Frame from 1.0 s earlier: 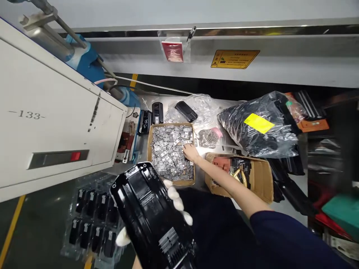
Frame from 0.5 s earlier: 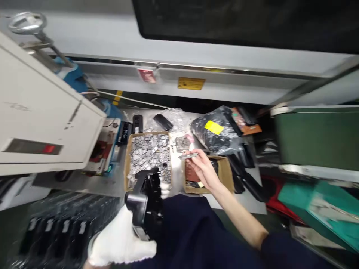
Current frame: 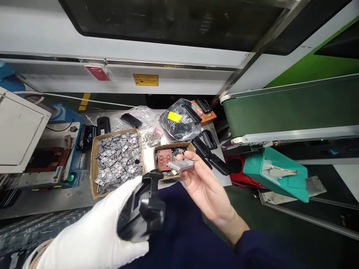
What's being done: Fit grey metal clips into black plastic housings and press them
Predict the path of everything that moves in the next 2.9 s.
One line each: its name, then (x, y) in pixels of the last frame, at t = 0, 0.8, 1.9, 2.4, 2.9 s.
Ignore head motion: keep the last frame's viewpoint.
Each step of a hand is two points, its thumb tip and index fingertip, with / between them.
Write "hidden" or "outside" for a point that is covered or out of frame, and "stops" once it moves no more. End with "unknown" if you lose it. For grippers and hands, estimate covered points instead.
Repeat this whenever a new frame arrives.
black plastic housing: (143, 209) (163, 215) (135, 172) (122, 190) (109, 208)
grey metal clip: (181, 165) (196, 222) hidden hidden hidden
left hand: (140, 235)/(143, 184) (152, 218)/(162, 196) (130, 174)/(136, 157) unknown
right hand: (196, 162)/(186, 156) (211, 227)/(196, 223) (154, 173)/(150, 176) (199, 120)/(190, 119) unknown

